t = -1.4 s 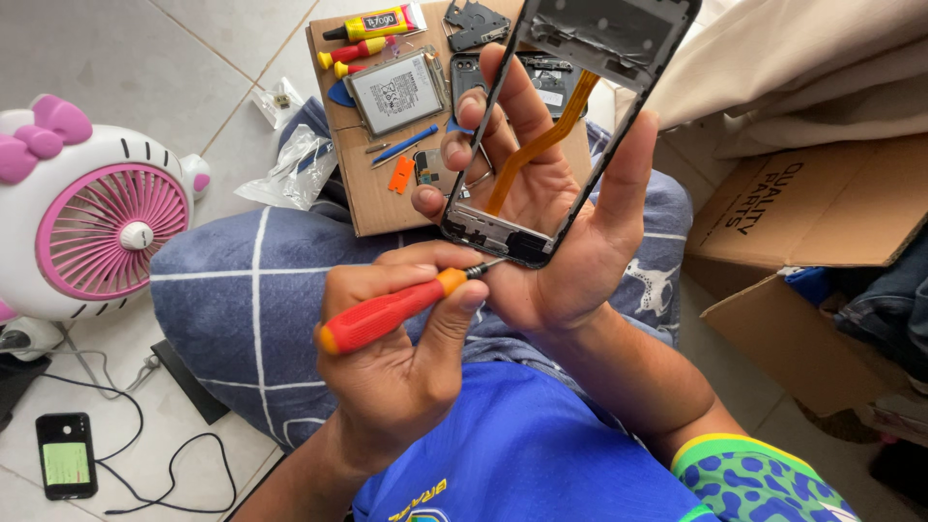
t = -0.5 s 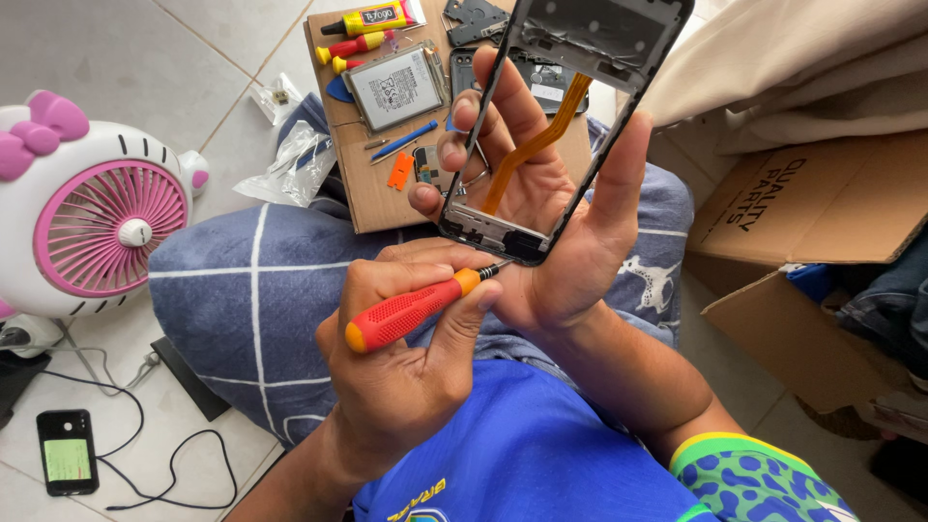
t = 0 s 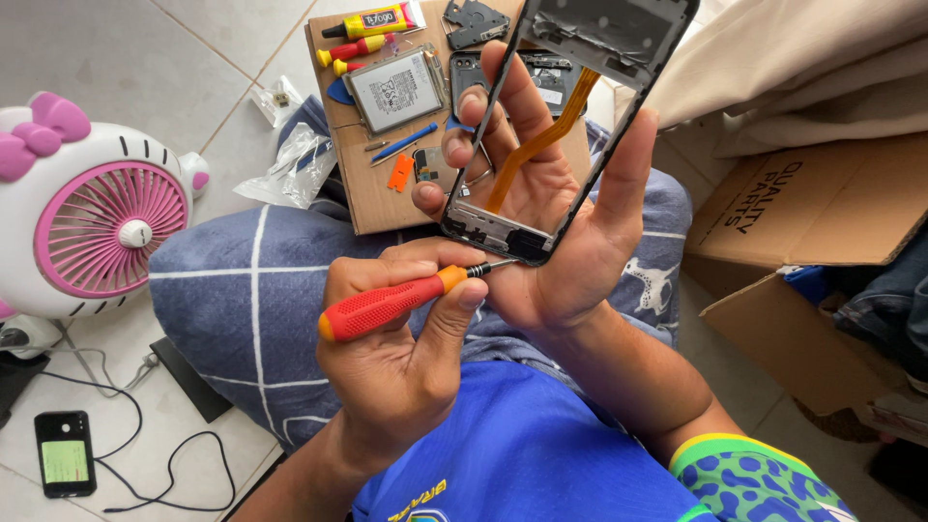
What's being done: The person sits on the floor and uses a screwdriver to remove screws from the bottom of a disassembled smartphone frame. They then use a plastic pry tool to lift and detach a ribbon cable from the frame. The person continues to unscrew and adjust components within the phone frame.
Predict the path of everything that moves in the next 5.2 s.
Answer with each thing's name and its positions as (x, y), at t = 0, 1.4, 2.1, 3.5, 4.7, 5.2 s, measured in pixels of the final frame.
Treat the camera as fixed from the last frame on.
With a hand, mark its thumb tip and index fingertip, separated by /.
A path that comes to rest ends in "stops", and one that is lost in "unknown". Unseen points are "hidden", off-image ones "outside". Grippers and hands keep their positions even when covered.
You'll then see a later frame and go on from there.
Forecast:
black phone frame with orange ribbon cable: (566, 113) (559, 117) (564, 115) (528, 127) (568, 101) (525, 113)
red and orange screwdriver: (413, 294) (443, 339) (356, 276) (344, 234) (376, 258) (502, 325)
left hand: (475, 292)/(422, 276) (500, 277)/(492, 252) (402, 228)/(386, 189) (353, 233)/(340, 207) (400, 275)/(359, 231) (507, 296)/(506, 247)
right hand: (661, 124)/(504, 92) (653, 121)/(501, 88) (656, 123)/(514, 82) (459, 182)/(475, 97) (680, 90)/(512, 99) (624, 103)/(459, 109)

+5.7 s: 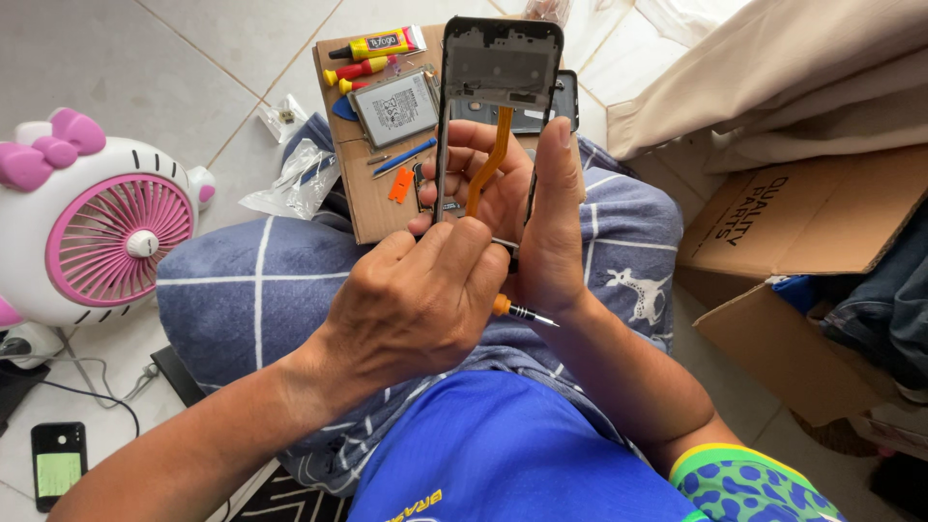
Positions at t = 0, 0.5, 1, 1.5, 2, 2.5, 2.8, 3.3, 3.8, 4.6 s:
black phone frame with orange ribbon cable: (494, 141) (548, 115) (576, 109) (604, 116) (619, 119) (611, 118) (608, 116) (599, 122) stops
red and orange screwdriver: (500, 306) (438, 325) (371, 240) (401, 287) (456, 321) (448, 314) (447, 317) (466, 320) (447, 312) (466, 315)
left hand: (485, 264)/(473, 267) (488, 333)/(450, 292) (379, 252)/(340, 212) (461, 277)/(387, 255) (504, 299)/(450, 285) (503, 306)/(445, 279) (509, 306)/(461, 299) (526, 304)/(454, 293) (509, 300)/(456, 296) (526, 301)/(454, 289)
right hand: (581, 120)/(440, 134) (659, 99)/(506, 111) (671, 103)/(532, 91) (704, 135)/(554, 94) (720, 150)/(565, 104) (713, 150)/(560, 109) (708, 149)/(557, 112) (691, 153)/(545, 111) (688, 148)/(547, 111) (683, 155)/(541, 116)

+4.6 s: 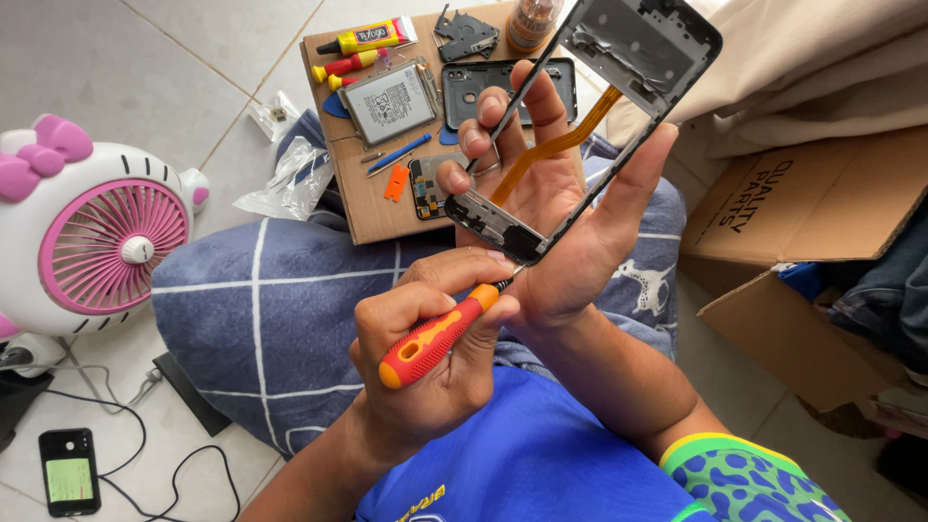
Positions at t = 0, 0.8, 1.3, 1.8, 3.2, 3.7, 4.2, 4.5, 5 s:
black phone frame with orange ribbon cable: (583, 120) (580, 119) (581, 118) (576, 121) (584, 126) (584, 122) (584, 123) (583, 117) (562, 113)
red and orange screwdriver: (454, 325) (460, 334) (468, 340) (470, 339) (437, 338) (440, 332) (438, 320) (372, 322) (496, 332)
left hand: (516, 308)/(440, 298) (525, 311)/(452, 311) (534, 317)/(467, 318) (534, 318)/(471, 317) (499, 319)/(433, 324) (503, 310)/(453, 319) (499, 308)/(428, 298) (435, 309)/(418, 296) (491, 304)/(491, 255)
right hand: (679, 149)/(527, 112) (676, 146)/(524, 103) (675, 148)/(526, 107) (672, 141)/(521, 100) (678, 150)/(527, 116) (674, 146)/(526, 111) (676, 148)/(524, 110) (676, 145)/(524, 107) (646, 134)/(491, 111)

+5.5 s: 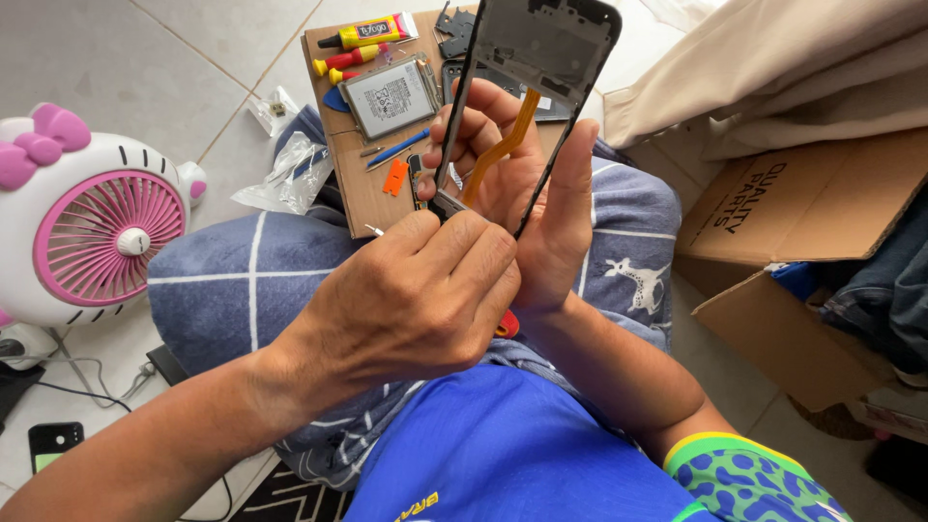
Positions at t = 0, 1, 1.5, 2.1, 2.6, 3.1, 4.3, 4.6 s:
black phone frame with orange ribbon cable: (523, 116) (538, 119) (565, 115) (569, 117) (566, 119) (550, 120) (543, 123) (539, 121)
red and orange screwdriver: (502, 320) (382, 360) (417, 329) (419, 322) (434, 322) (446, 318) (434, 315) (442, 315)
left hand: (484, 276)/(465, 277) (441, 371)/(419, 292) (477, 323)/(424, 295) (478, 316)/(428, 289) (493, 317)/(444, 290) (505, 308)/(452, 288) (490, 306)/(439, 284) (497, 303)/(447, 285)
right hand: (607, 131)/(464, 108) (634, 111)/(483, 89) (671, 120)/(506, 77) (671, 125)/(506, 92) (661, 128)/(508, 91) (641, 126)/(498, 93) (632, 126)/(491, 100) (626, 124)/(486, 98)

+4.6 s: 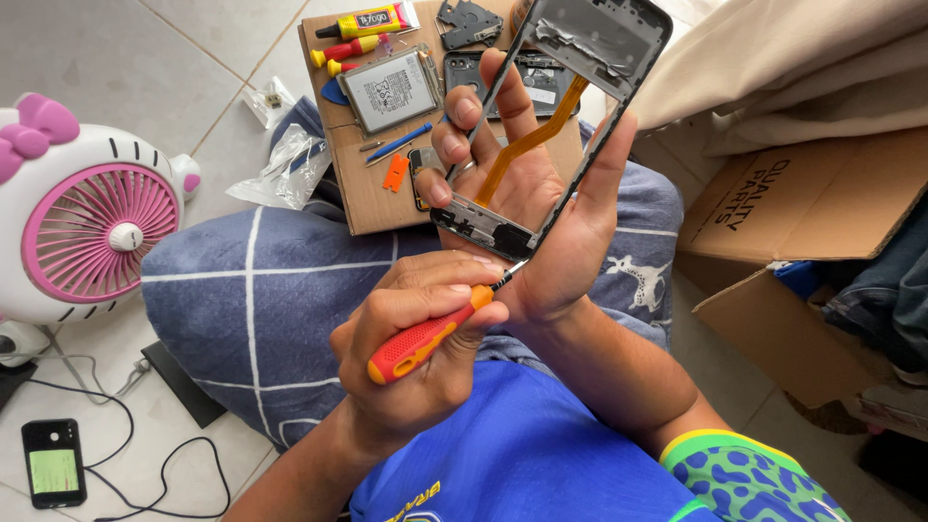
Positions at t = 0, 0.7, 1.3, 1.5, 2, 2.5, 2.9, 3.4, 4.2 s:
black phone frame with orange ribbon cable: (551, 117) (538, 122) (540, 120) (539, 121) (540, 119) (535, 120) stops
left hand: (506, 306)/(456, 289) (496, 311)/(440, 287) (489, 311)/(434, 289) (489, 310)/(434, 287) (506, 306)/(453, 289) (511, 301)/(456, 288) (494, 309)/(440, 290) (505, 302)/(452, 284) (502, 294)/(455, 280)
right hand: (642, 121)/(497, 93) (627, 122)/(484, 96) (633, 118)/(484, 87) (633, 115)/(481, 82) (630, 116)/(486, 91) (621, 118)/(482, 94) (615, 117)/(473, 90) (618, 114)/(471, 85) (612, 120)/(473, 96)

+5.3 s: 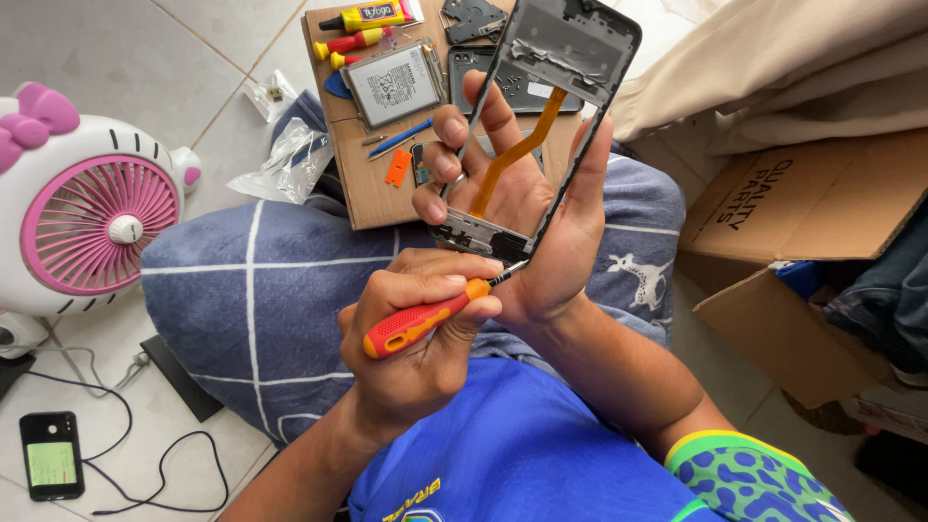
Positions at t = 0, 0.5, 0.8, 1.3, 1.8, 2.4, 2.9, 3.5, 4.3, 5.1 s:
red and orange screwdriver: (447, 307) (454, 303) (462, 300) (450, 344) (473, 326) (470, 315) (474, 321) (472, 321) (468, 321) (463, 321)
left hand: (498, 299)/(452, 282) (504, 296)/(458, 279) (513, 289)/(464, 278) (497, 309)/(484, 292) (524, 318)/(517, 265) (510, 298)/(517, 249) (521, 308)/(512, 273) (504, 303)/(512, 273) (487, 299)/(510, 265) (487, 292)/(511, 264)
right hand: (618, 123)/(477, 101) (610, 122)/(467, 102) (607, 125)/(469, 103) (611, 118)/(476, 103) (600, 123)/(452, 114) (601, 125)/(448, 114) (611, 132)/(460, 113) (610, 134)/(459, 116) (613, 135)/(469, 127) (611, 140)/(469, 125)

